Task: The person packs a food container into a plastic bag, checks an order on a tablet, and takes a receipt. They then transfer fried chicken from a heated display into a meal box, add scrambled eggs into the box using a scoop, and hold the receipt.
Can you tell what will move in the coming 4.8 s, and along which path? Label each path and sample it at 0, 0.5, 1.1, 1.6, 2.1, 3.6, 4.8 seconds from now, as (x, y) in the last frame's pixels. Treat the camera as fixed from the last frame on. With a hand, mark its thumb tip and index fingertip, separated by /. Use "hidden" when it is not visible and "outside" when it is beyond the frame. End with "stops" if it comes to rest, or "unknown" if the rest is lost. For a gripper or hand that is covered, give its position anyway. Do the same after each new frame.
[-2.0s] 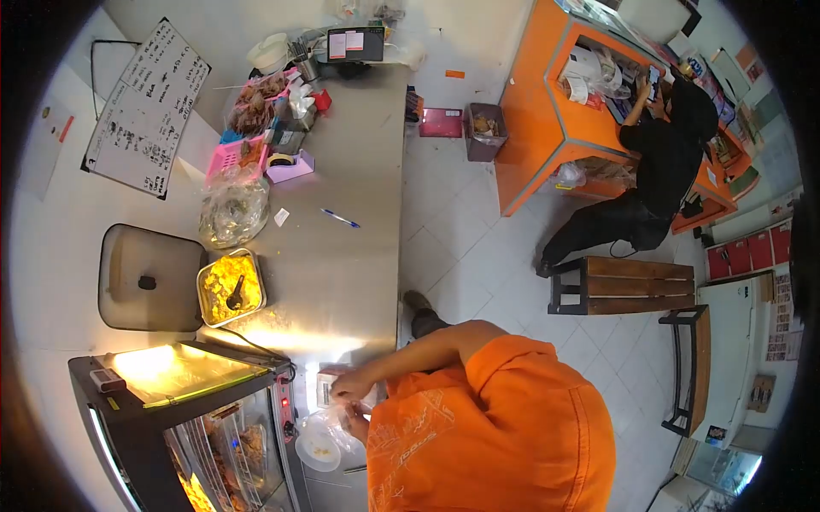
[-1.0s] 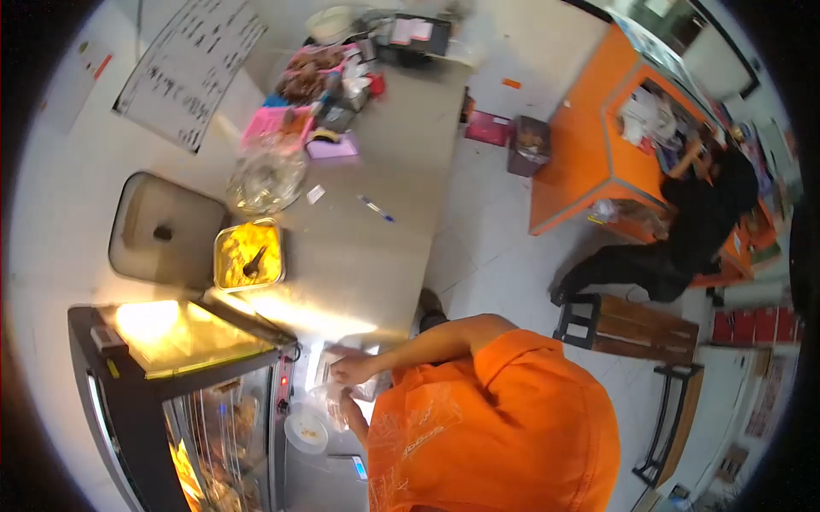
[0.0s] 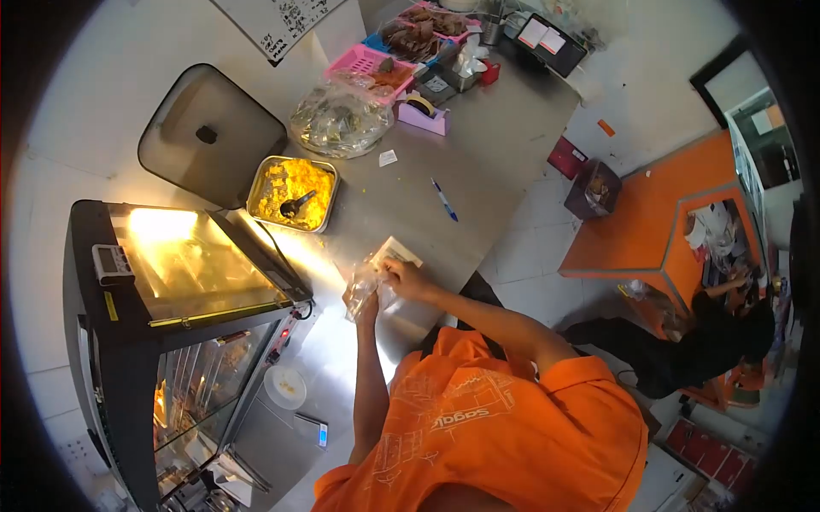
food box in clear plastic bag: (388, 269) (417, 212) (428, 191) (421, 199) (420, 198) (431, 191) (475, 138)
left hand: (373, 278)/(370, 273) (409, 216)/(411, 223) (425, 194)/(424, 202) (408, 196)/(402, 207) (436, 209)/(403, 208) (444, 201)/(417, 196) (490, 134)/(470, 141)
right hand: (385, 270)/(385, 268) (427, 198)/(430, 201) (444, 176)/(446, 180) (479, 171)/(482, 176) (540, 79)/(546, 68) (550, 82)/(556, 65) (546, 83)/(552, 68)

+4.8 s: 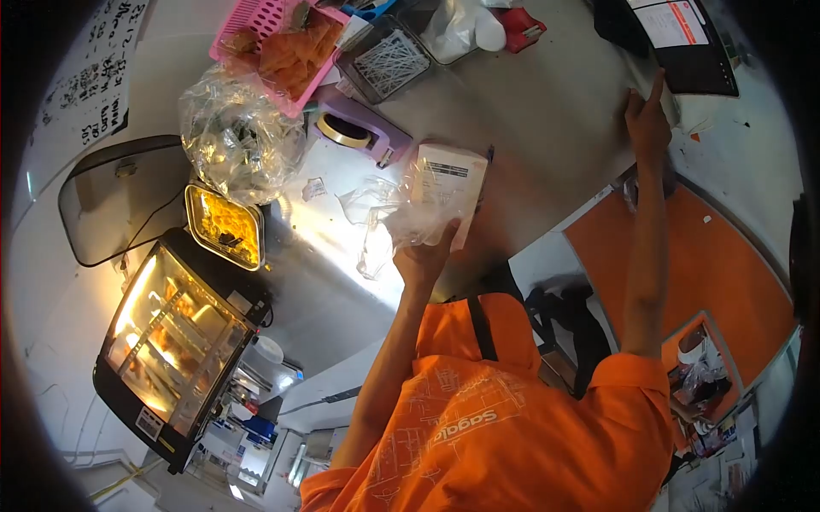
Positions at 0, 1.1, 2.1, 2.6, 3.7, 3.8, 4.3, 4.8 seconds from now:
left hand: (457, 216)/(425, 208) (455, 222)/(418, 203) (457, 222)/(414, 205) (447, 233)/(412, 217) (553, 172)/(552, 157) (559, 165)/(555, 150) (561, 160)/(545, 148) (559, 164)/(544, 150)
right hand: (634, 86)/(661, 67) (658, 74)/(680, 62) (568, 108)/(573, 92) (536, 83)/(533, 75) (593, 226)/(595, 216) (615, 181)/(620, 168) (669, 63)/(697, 52) (646, 69)/(671, 59)

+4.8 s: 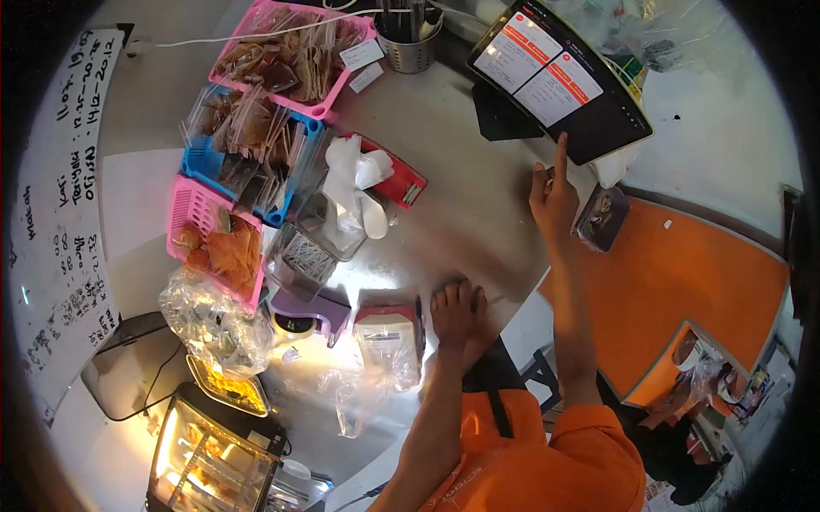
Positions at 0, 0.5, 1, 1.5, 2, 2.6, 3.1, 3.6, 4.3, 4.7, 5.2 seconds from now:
food box in clear plastic bag: (387, 347) (387, 347) (387, 347) (387, 347) (387, 347) (387, 347) (387, 347) (387, 347) (387, 347) (387, 347) (388, 382)
left hand: (481, 289)/(465, 282) (482, 288)/(465, 284) (483, 288)/(466, 281) (484, 290)/(466, 283) (482, 289)/(466, 282) (481, 289)/(465, 283) (480, 290)/(465, 282) (481, 290)/(465, 283) (484, 294)/(464, 283) (481, 402)/(478, 393) (398, 445)/(389, 432)
right hand: (540, 162)/(565, 134) (541, 160)/(566, 133) (497, 113)/(512, 78) (510, 98)/(529, 66) (520, 93)/(546, 59) (523, 89)/(548, 58) (493, 120)/(513, 77) (490, 137)/(506, 96) (393, 376)/(383, 346) (372, 403)/(348, 384) (398, 417)/(393, 407)

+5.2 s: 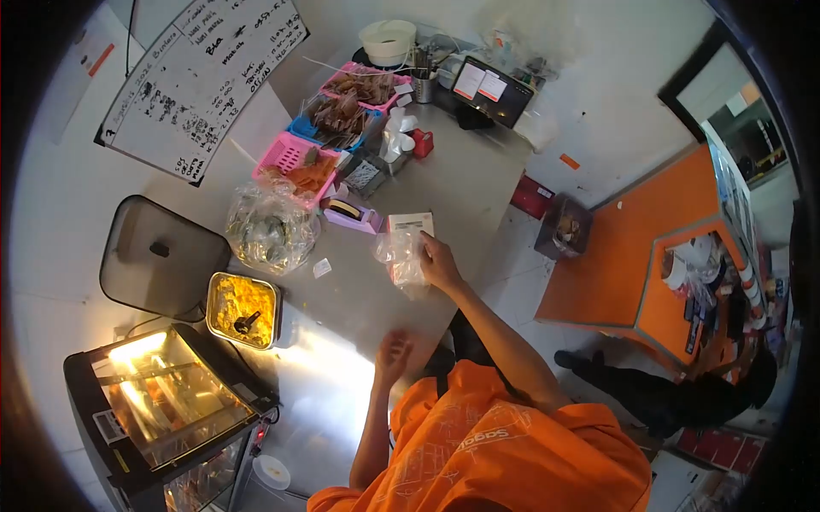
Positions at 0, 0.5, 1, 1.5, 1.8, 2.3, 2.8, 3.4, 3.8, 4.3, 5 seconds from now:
food box in clear plastic bag: (409, 250) (405, 288) (381, 284) (412, 286) stops
white printed order receipt: hidden (746, 272) (746, 272) (746, 272) (746, 272) (737, 266) (685, 264) (514, 288) (431, 297) (341, 330) (312, 325)
left hand: (413, 340)/(404, 329) (423, 314)/(395, 293) (388, 298)/(369, 288) (445, 288)/(430, 277) (513, 301)/(509, 283) (595, 277)/(591, 265) (702, 240)/(693, 224) (497, 252)/(477, 208) (405, 276)/(408, 244) (316, 324)/(337, 298) (288, 324)/(300, 298)
right hand: (419, 244)/(415, 234) (387, 284)/(385, 281) (663, 283)/(661, 278) (735, 288)/(735, 283) (746, 283)/(747, 283) (742, 268)/(740, 261) (682, 279)/(675, 260) (532, 305)/(517, 298) (455, 311)/(443, 304) (369, 217)/(370, 213) (362, 213)/(363, 215)

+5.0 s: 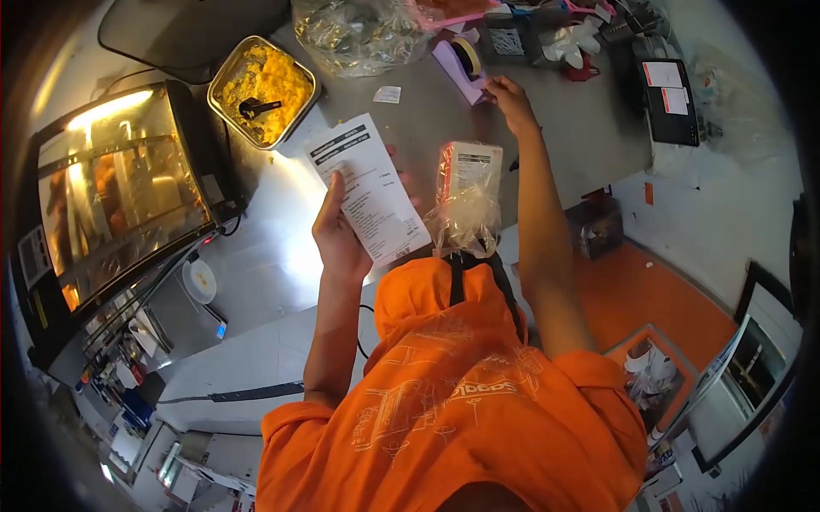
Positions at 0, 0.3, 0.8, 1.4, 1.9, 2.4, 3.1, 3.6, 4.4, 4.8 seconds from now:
food box in clear plastic bag: (468, 189) (468, 189) (468, 189) (468, 189) (465, 203) (467, 199) (473, 194) (492, 184) (494, 184) (498, 180)
white printed order receipt: (369, 191) (379, 181) (367, 187) (484, 168) (478, 169) (474, 169) (460, 165) (460, 181) (464, 180) (468, 190)
left hand: (334, 170)/(370, 140) (346, 158)/(379, 133) (333, 168)/(364, 142) (494, 164)/(491, 149) (490, 166)/(504, 155) (488, 165)/(501, 153) (463, 161)/(461, 134) (445, 203)/(443, 200) (436, 182)/(466, 144) (449, 188)/(482, 147)
right hand: (484, 79)/(481, 81) (486, 91)/(492, 97) (493, 78)/(494, 55) (522, 109)/(532, 96) (507, 169)/(505, 167) (511, 169)/(507, 164) (477, 221)/(481, 218) (481, 252)/(482, 242) (449, 225)/(450, 222) (463, 231)/(468, 223)

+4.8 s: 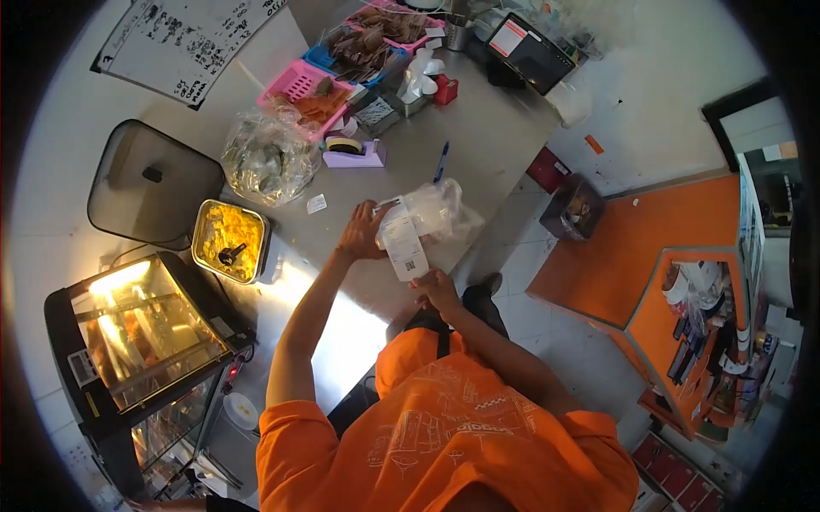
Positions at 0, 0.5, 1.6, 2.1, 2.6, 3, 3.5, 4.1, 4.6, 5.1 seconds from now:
food box in clear plastic bag: (423, 220) (429, 246) (663, 330) hidden hidden hidden hidden hidden hidden hidden
white printed order receipt: (402, 242) (415, 259) hidden hidden hidden hidden hidden hidden hidden hidden
left hand: (389, 249)/(392, 202) (409, 282)/(406, 239) (590, 331)/(598, 303) (525, 360)/(517, 343) (418, 454)/(405, 448) (380, 494)/(370, 492) (376, 493)/(375, 493) (340, 495)/(341, 491) (284, 495)/(291, 496) (286, 486)/(291, 486)
right hand: (416, 276)/(422, 268) (437, 269)/(443, 248) (647, 333)/(661, 328) (600, 307)/(600, 302) (466, 356)/(470, 357) (360, 429)/(365, 424) (281, 484)/(283, 481) (248, 484)/(251, 481) (244, 478)/(246, 476) (247, 467)/(247, 470)

